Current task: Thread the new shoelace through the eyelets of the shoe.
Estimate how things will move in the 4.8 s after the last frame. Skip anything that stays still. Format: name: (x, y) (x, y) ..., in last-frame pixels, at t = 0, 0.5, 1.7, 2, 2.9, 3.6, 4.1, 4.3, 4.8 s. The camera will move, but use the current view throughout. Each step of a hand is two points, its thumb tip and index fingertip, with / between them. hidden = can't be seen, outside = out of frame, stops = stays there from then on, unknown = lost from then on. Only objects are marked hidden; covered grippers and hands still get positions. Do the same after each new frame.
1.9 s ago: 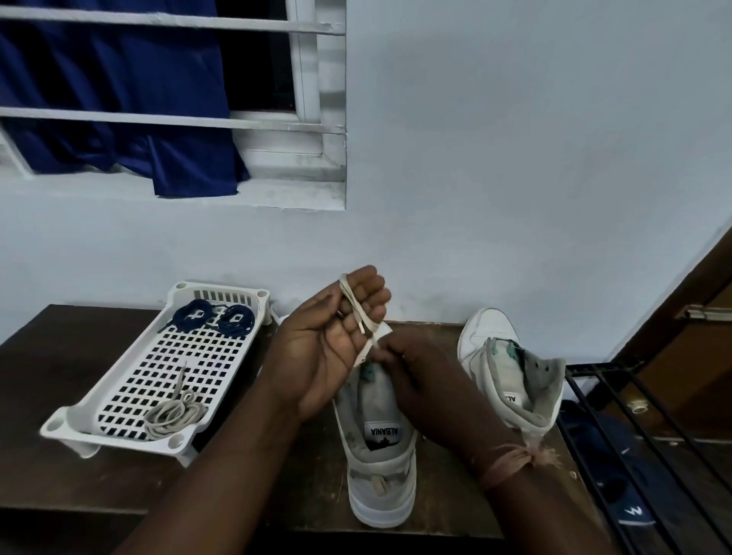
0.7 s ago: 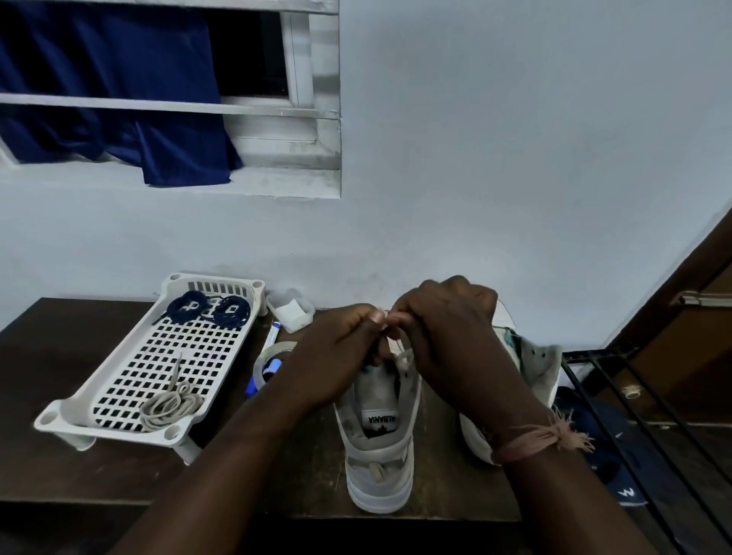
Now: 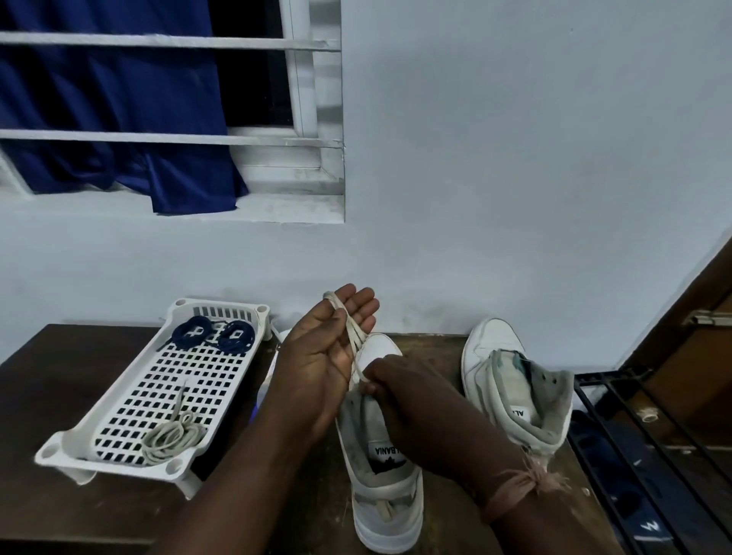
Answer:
white shoelace: (350, 326) (410, 358) (390, 370) (390, 341) (387, 339) (381, 353) (352, 349) (297, 347) (138, 380)
left hand: (344, 312)/(361, 289) (401, 342)/(420, 385) (388, 325)/(418, 350) (392, 348)/(410, 336) (365, 312)/(400, 332) (363, 358)/(395, 344) (318, 332)/(339, 332) (268, 341)/(285, 340) (111, 380)/(115, 383)
right hand: (371, 388)/(374, 396) (428, 326)/(414, 325) (401, 342)/(395, 341) (407, 327)/(398, 327) (389, 348)/(366, 344) (390, 348)/(375, 359) (368, 345)/(357, 368) (311, 349)/(305, 362) (156, 365)/(148, 372)

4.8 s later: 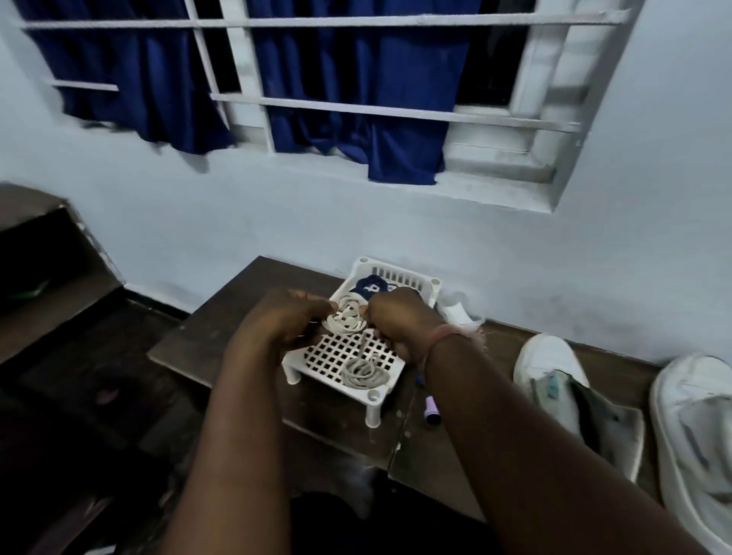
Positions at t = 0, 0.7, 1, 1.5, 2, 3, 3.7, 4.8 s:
white shoelace: (345, 317) (326, 355) (326, 359) (321, 352) stops
navy blue shoelace: (427, 303) (427, 303) (427, 303) (416, 296) (405, 289) (565, 356) (600, 350) (603, 356)
white sneaker: (572, 406) (572, 406) (572, 406) (572, 406) (572, 406) (569, 446) (598, 453) (598, 453)
white sneaker: (698, 441) (698, 441) (698, 441) (698, 441) (698, 441) (698, 441) (683, 452) outside
left hand: (333, 311)/(333, 315) (316, 338)/(309, 337) (320, 340)/(316, 339) (381, 287)/(386, 287) (389, 290)/(400, 295) (556, 351)/(564, 360) (569, 345)/(590, 355) (583, 354)/(595, 336)
right hand: (369, 309)/(368, 313) (333, 333)/(343, 336) (325, 341)/(338, 340) (393, 309)/(395, 302) (411, 308)/(412, 297) (589, 385)/(594, 376) (729, 409)/outside (616, 347)/(612, 313)

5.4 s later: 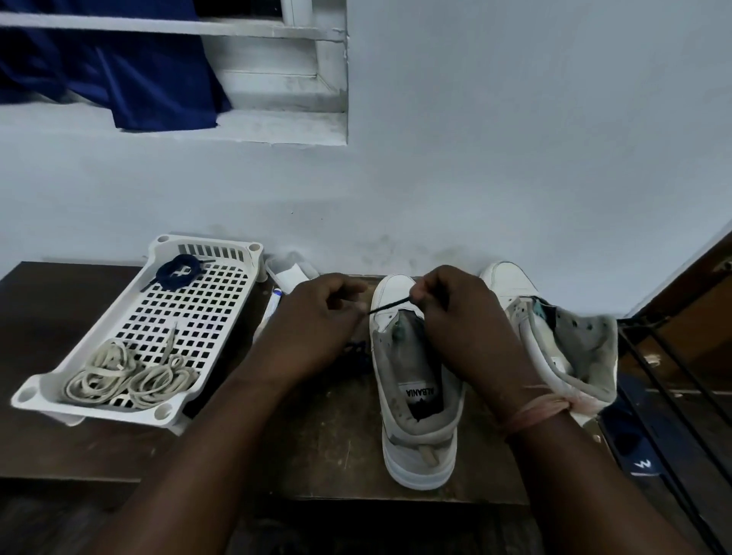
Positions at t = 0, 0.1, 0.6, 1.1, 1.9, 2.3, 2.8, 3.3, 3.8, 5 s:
navy blue shoelace: (387, 306) (391, 310) (405, 335) (388, 329) (386, 344) (397, 341) stops
white sneaker: (414, 383) (414, 383) (419, 398) (418, 412) stops
left hand: (367, 301)/(370, 286) (385, 297)/(390, 280) (410, 333)/(412, 321) (367, 323)/(383, 333) (379, 339)/(382, 342) (374, 348)/(383, 354) (387, 339)/(389, 338) (383, 346)/(395, 343) (391, 338)/(392, 350) (393, 339)/(388, 354)
right hand: (423, 297)/(417, 301) (421, 306)/(412, 309) (423, 340)/(415, 343) (405, 321)/(394, 321) (408, 331)/(402, 338) (409, 344)/(398, 345) (404, 344)/(406, 357) (410, 343)/(406, 346) (416, 349)/(400, 346) (409, 350)/(397, 344)

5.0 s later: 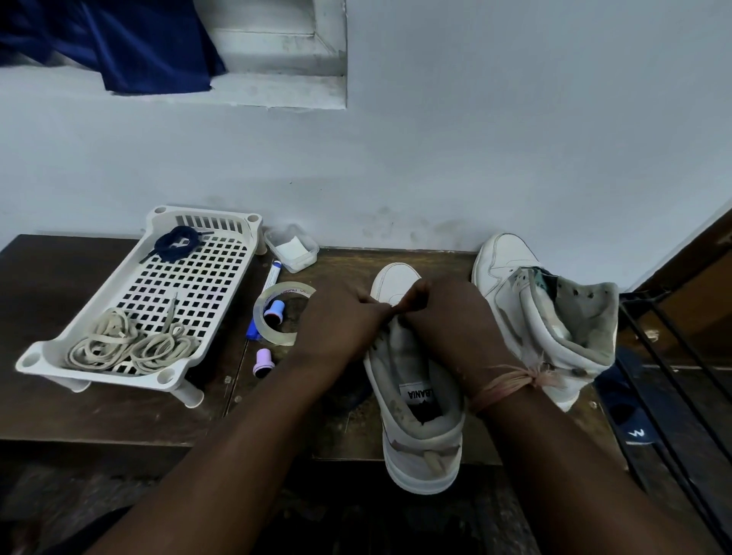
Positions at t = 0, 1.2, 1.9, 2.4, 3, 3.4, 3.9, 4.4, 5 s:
navy blue shoelace: (392, 312) (425, 260) (396, 293) (405, 297) (399, 304) (400, 287) (400, 308) (358, 301) (376, 304)
left hand: (392, 307)/(387, 322) (384, 302)/(385, 315) (383, 302)/(386, 312) (382, 303)/(389, 310) (386, 303)/(386, 313) (381, 303)/(367, 319) (372, 315)/(365, 321) (277, 247)/(290, 224) (313, 229)/(326, 222)
right hand: (409, 319)/(397, 314) (490, 196)/(480, 214) (409, 277)/(417, 292) (432, 285)/(431, 251) (398, 303)/(406, 293) (424, 261)/(427, 267) (421, 275)/(430, 263) (412, 292)/(418, 305) (444, 275)/(442, 289)

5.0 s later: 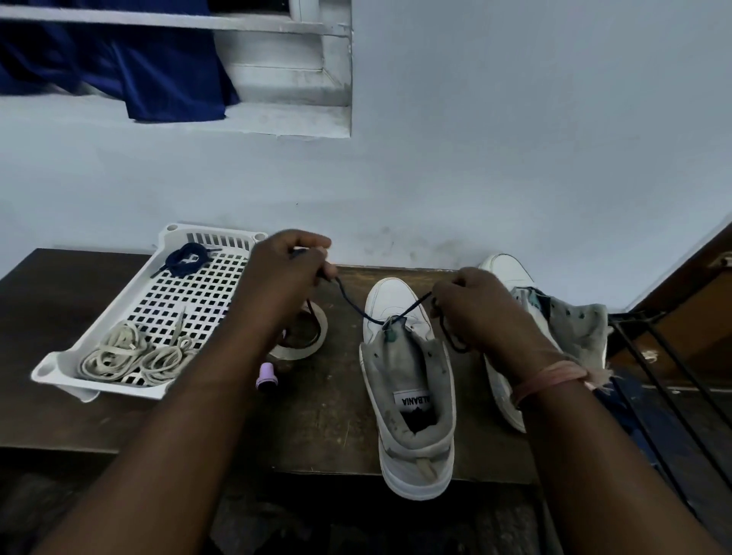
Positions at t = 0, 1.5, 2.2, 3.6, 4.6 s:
navy blue shoelace: (375, 320) (365, 309) (404, 290) (407, 301) (398, 305)
left hand: (317, 249)/(329, 242) (255, 222)/(257, 196) (404, 294)/(404, 302) (409, 319)/(403, 322) (391, 331)/(369, 310)
right hand: (440, 294)/(439, 307) (423, 283)/(427, 329) (391, 334)/(419, 342) (431, 322)/(419, 331) (451, 276)/(448, 284)

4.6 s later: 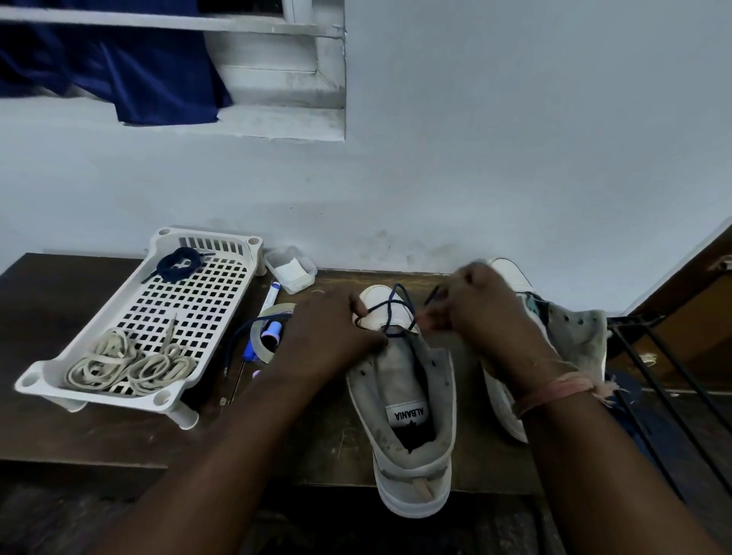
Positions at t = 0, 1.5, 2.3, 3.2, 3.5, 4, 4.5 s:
navy blue shoelace: (393, 311) (395, 336) (381, 335) (394, 324) (391, 330) (378, 330) (380, 202)
left hand: (386, 338)/(364, 316) (385, 325)/(363, 344) (266, 198)/(284, 173) (370, 331)/(349, 345) (355, 318)/(352, 331) (328, 310)/(327, 320) (362, 31)/(389, 43)
right hand: (448, 282)/(444, 290) (409, 330)/(430, 345) (449, 230)/(456, 252) (392, 329)/(423, 339) (409, 333)/(429, 342) (410, 318)/(422, 323) (443, 52)/(422, 71)

